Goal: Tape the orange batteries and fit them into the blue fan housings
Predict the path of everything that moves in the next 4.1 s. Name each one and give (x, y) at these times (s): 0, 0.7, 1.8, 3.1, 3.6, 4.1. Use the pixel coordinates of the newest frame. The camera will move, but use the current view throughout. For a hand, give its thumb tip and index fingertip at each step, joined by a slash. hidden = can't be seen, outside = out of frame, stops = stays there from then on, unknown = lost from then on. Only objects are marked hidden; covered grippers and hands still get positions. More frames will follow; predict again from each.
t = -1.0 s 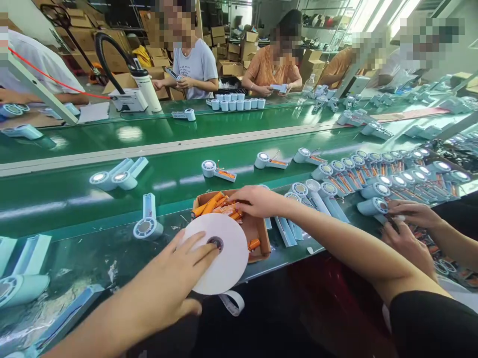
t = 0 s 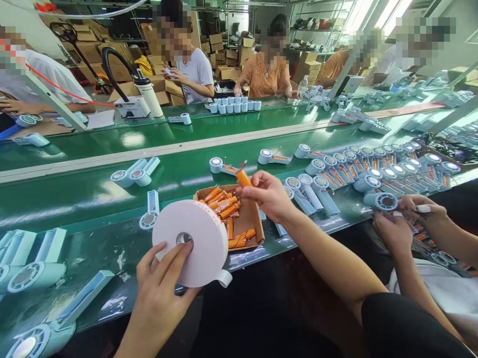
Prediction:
white tape roll: (190, 243) (179, 233) (222, 232) (222, 232) (225, 232) (175, 218)
light blue fan housing: (150, 214) (150, 214) (161, 200) (218, 175) (221, 170) (221, 170)
orange battery: (244, 180) (235, 225) (326, 203) (219, 173) (230, 173) (230, 173)
left hand: (190, 268)/(188, 243) (188, 262)/(195, 235) (166, 220)/(160, 221) (218, 168)/(220, 170) (222, 244)/(233, 224) (184, 248)/(185, 214)
right hand: (240, 191)/(252, 187) (229, 243)/(224, 215) (319, 207)/(333, 193) (218, 182)/(221, 179) (250, 227)/(254, 228) (246, 314)/(243, 298)

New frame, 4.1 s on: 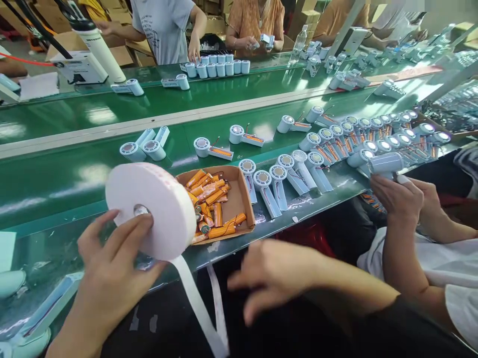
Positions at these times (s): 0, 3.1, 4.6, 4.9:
white tape roll: (149, 211) (166, 248) (194, 219) (211, 214)
orange battery: hidden (225, 263) (256, 201) (295, 143)
left hand: (164, 243)/(155, 210) (184, 254)/(162, 225) (217, 248)/(233, 231) (216, 257)/(234, 224)
right hand: (237, 302)/(235, 286) (233, 325)/(197, 256) (251, 196)/(261, 178) (293, 141)/(303, 126)

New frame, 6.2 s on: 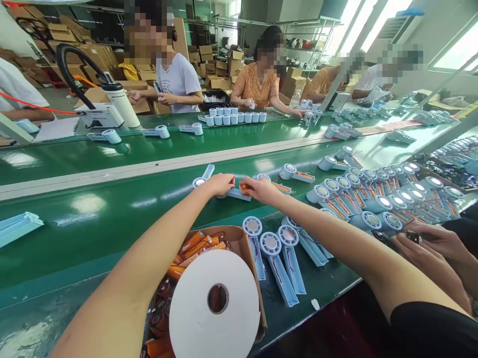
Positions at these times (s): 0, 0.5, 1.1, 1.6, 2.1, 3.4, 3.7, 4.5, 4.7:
white tape roll: (214, 304) (214, 304) (158, 321) outside (137, 335) (185, 329) (203, 314) (206, 321) (206, 321)
light blue fan housing: (234, 192) (248, 193) (281, 194) stops
light blue fan housing: (202, 178) (202, 178) (202, 178) (202, 178) (202, 178) (202, 178) (202, 178) (224, 194) (218, 209)
orange battery: (243, 186) (238, 189) (300, 204) stops
orange battery: hidden hidden hidden outside hidden outside (372, 262) (354, 261) (270, 217)
left hand: (236, 190)/(232, 186) (241, 188)/(240, 180) outside outside outside outside outside/(205, 310) (220, 203)/(219, 195) (212, 214)/(210, 208)
right hand: (243, 191)/(239, 185) (238, 195)/(235, 191) outside (216, 328)/(216, 310) (252, 322)/(241, 261) (277, 279)/(281, 254) (345, 240)/(343, 220) (338, 253)/(354, 242) (259, 214)/(260, 192)

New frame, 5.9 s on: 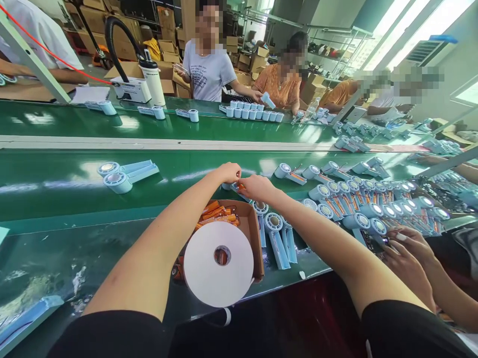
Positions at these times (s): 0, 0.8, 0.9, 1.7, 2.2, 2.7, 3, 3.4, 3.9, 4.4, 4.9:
white tape roll: (219, 263) (223, 263) (223, 262) (40, 277) (166, 262) (173, 273) (190, 289) (193, 263) stops
light blue fan housing: (234, 186) (238, 171) (238, 171) (262, 172) stops
light blue fan housing: (125, 178) (125, 178) (125, 178) (125, 178) (125, 178) (125, 178) (125, 178) (173, 176) (206, 182) (216, 182) (215, 182)
orange battery: (240, 186) hidden hidden (269, 181) stops
orange battery: hidden hidden hidden (226, 261) (240, 261) (253, 253) (320, 209) (301, 252) (250, 185) (223, 173) (219, 179)
left hand: (241, 183)/(238, 179) (208, 313)/(229, 265) (204, 311)/(228, 267) (116, 309)/(79, 271) (156, 292)/(169, 271) (194, 286)/(189, 265) (198, 324)/(197, 284) (185, 183)/(181, 175) (204, 190)/(201, 189) (213, 189)/(213, 191) (220, 174)/(216, 173)
right hand: (239, 193)/(239, 188) (242, 182)/(240, 174) (242, 182)/(240, 176) (229, 294)/(219, 285) (226, 258)/(216, 227) (239, 247)/(233, 226) (305, 209)/(305, 202) (305, 249)/(304, 239) (251, 183)/(250, 172) (221, 175)/(215, 169) (221, 187)/(217, 185)

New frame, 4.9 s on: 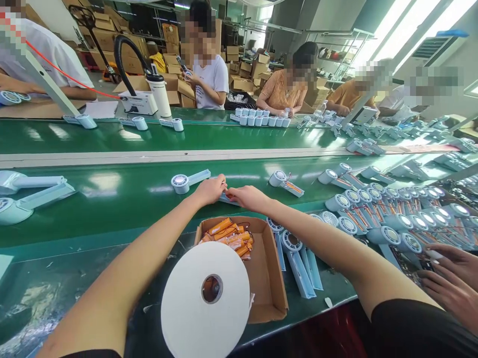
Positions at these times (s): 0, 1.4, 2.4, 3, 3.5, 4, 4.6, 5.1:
white tape roll: (206, 299) (206, 299) (98, 309) outside (156, 302) (185, 297) (243, 322) (224, 301)
light blue fan housing: (226, 197) (242, 197) (278, 194) stops
orange battery: (229, 193) (252, 198) (290, 197) stops
orange battery: hidden hidden hidden hidden (269, 280) (271, 300) (413, 235) (396, 307)
left hand: (229, 186)/(224, 185) (238, 227)/(240, 212) (139, 335)/(108, 329) (122, 340)/(78, 326) (148, 347)/(158, 327) (171, 345)/(210, 337) outside/(256, 328) (278, 193)/(263, 205)
right hand: (230, 201)/(226, 198) (247, 194)/(255, 191) outside outside (275, 291)/(262, 267) (260, 301)/(250, 266) (408, 237)/(395, 231) (392, 300)/(389, 283)

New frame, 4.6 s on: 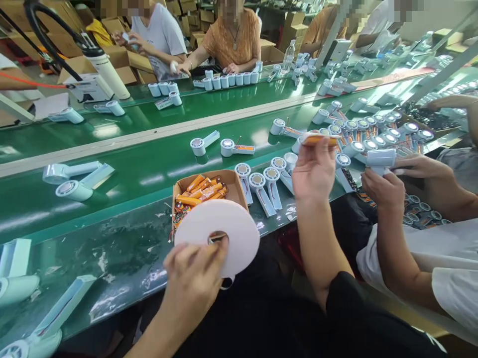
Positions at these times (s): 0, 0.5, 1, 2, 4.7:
white tape roll: (217, 239) (200, 229) (200, 229) (200, 229) (173, 231)
light blue fan housing: (202, 143) (202, 143) (201, 155) (202, 154) (270, 140)
orange battery: (320, 142) (326, 205) (277, 173) (212, 156) (280, 141)
left hand: (213, 264)/(223, 237) (232, 143)/(227, 159) (208, 163)/(205, 160) (212, 150)/(213, 150) (188, 254)/(190, 231)
right hand: (314, 144)/(314, 145) (319, 198)/(324, 190) (268, 172)/(272, 157) (208, 167)/(213, 163) (227, 211)/(232, 180)

